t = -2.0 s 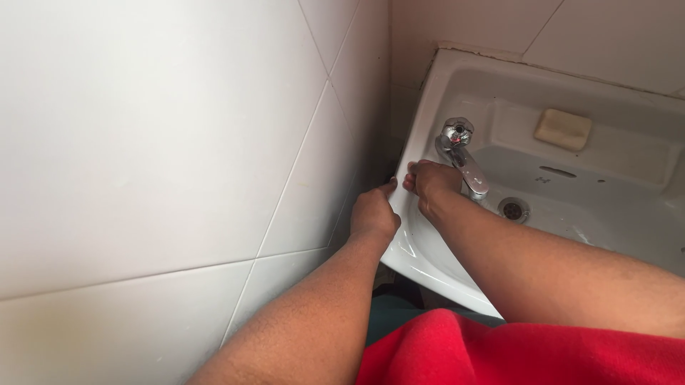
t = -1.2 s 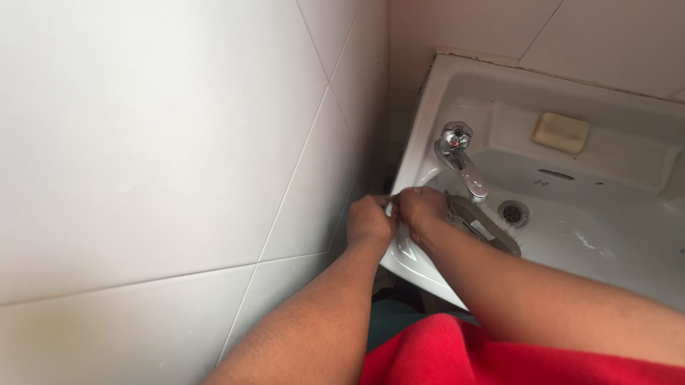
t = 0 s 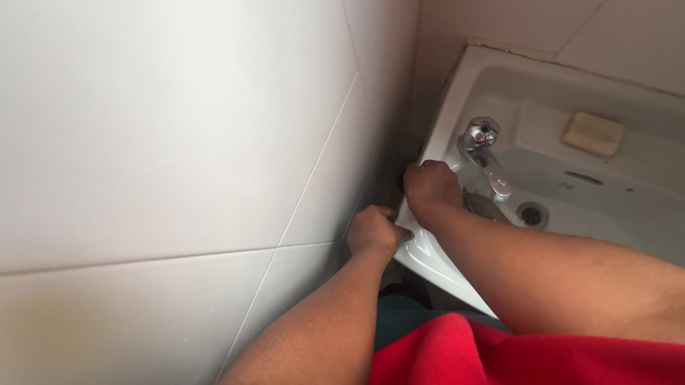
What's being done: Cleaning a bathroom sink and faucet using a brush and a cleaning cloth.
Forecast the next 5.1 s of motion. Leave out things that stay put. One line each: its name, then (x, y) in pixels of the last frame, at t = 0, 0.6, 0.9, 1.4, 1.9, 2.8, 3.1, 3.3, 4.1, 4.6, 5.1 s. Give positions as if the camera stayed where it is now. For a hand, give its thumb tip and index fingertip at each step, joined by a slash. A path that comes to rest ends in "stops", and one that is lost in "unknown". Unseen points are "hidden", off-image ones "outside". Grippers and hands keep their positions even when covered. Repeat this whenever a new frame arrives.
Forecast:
round chrome tap knob: (484, 130) (484, 130) (484, 130) (484, 130) (481, 119) (502, 132) stops
left hand: (410, 238)/(393, 217) (411, 243)/(389, 221) (406, 244)/(394, 220) (411, 197)/(400, 166) (471, 130)/(474, 117) (458, 181)/(482, 179) (493, 178)/(509, 179) (541, 119)/(542, 124) (464, 173)/(486, 170) (479, 189)/(503, 194) (491, 59)/(505, 69)
right hand: (413, 171)/(412, 184) (431, 145)/(429, 164) (415, 186)/(414, 201) (432, 218)/(431, 221) (477, 175)/(466, 176) (480, 182)/(468, 181) (507, 185)/(500, 179) (547, 104)/(538, 105) (483, 175)/(473, 172) (495, 197)/(486, 194) (494, 83)/(483, 85)

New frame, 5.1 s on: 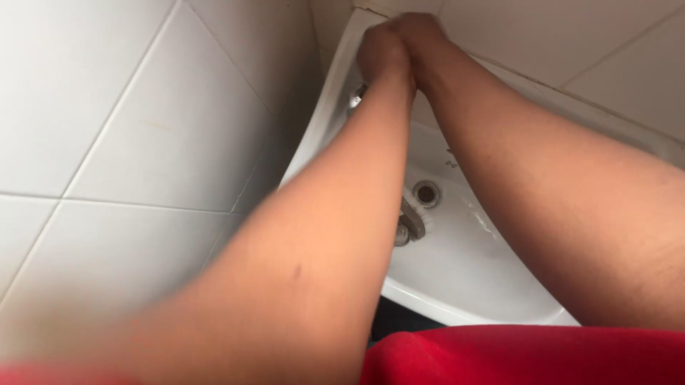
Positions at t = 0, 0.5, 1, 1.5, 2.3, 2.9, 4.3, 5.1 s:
scrub brush with white bristles: (412, 217) (412, 217) (412, 217) (412, 217) (412, 217) (412, 217) (402, 199) (415, 171)
left hand: (376, 23)/(395, 39) (335, 139)/(352, 147) (354, 149)/(376, 158) (289, 157)/(308, 154) (263, 154)/(277, 161) (301, 189)/(282, 139) (350, 115)/(385, 133) (359, 120)/(371, 127)
right hand: (382, 51)/(373, 53) (402, 141)/(392, 138) (382, 163)/(372, 160) (316, 155)/(305, 165) (373, 140)/(372, 139) (392, 129)/(383, 124) (396, 207)/(407, 205) (429, 158)/(404, 166)

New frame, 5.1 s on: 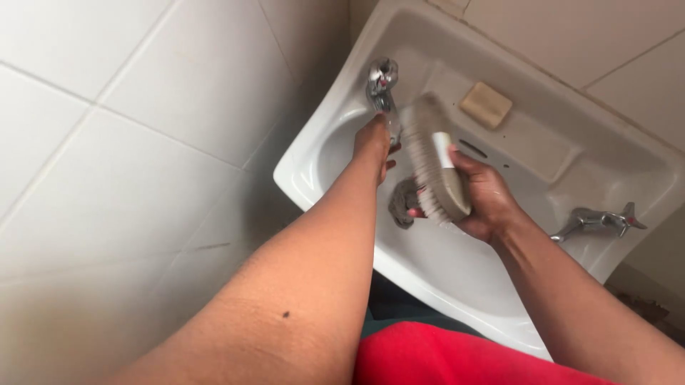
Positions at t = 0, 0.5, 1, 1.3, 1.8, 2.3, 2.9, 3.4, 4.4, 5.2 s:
scrub brush with white bristles: (437, 158) (405, 162) (406, 151) (411, 163) (410, 172) (409, 172) (418, 187) (433, 229) (468, 236) (469, 213)
round chrome tap knob: (383, 73) (383, 73) (383, 73) (383, 73) (383, 73) (383, 73) (383, 73) (407, 81) (388, 103) (388, 103)
left hand: (381, 109)/(390, 118) (360, 79)/(391, 107) (373, 80)/(397, 120) (384, 87)/(414, 133) (388, 91)/(410, 140) (385, 91)/(407, 144) (404, 94)/(376, 119) (393, 116)/(391, 102) (389, 134)/(388, 146) (387, 160)/(394, 151)
right hand: (450, 149)/(423, 156) (421, 145)/(406, 146) (431, 160)/(419, 159) (437, 180)/(427, 176) (426, 178)/(414, 183) (428, 181)/(415, 182) (446, 179)/(432, 184) (437, 210)/(419, 230) (451, 280)/(455, 263) (394, 154)/(387, 152)

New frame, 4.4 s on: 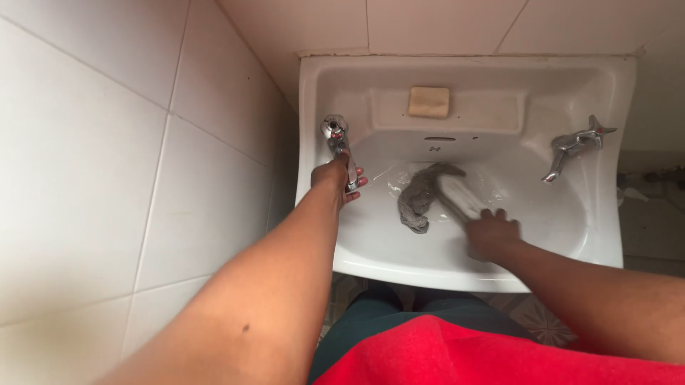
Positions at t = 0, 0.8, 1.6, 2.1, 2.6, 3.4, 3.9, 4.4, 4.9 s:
scrub brush with white bristles: (462, 201) (446, 185) (446, 185) (446, 185) (446, 185) (446, 185) hidden hidden hidden
thin pale pick: hidden (363, 182) (359, 184) (360, 175) (362, 161) (365, 166) (360, 161) (360, 151) (353, 159)
left hand: (345, 153)/(352, 162) (355, 177)/(358, 165) (352, 183)/(353, 173) (352, 181)/(351, 168) (353, 180)/(350, 165) (350, 177)/(347, 161) (341, 160)/(344, 155) (335, 148)/(344, 157) (336, 144)/(345, 153)
right hand: (473, 244)/(470, 226) (356, 169)/(350, 171) (356, 172)/(351, 176) (347, 152)/(348, 157) (352, 149)/(353, 153) (356, 152)/(355, 155) (350, 147)/(350, 149) (346, 137)/(345, 139) (340, 142)/(340, 145)

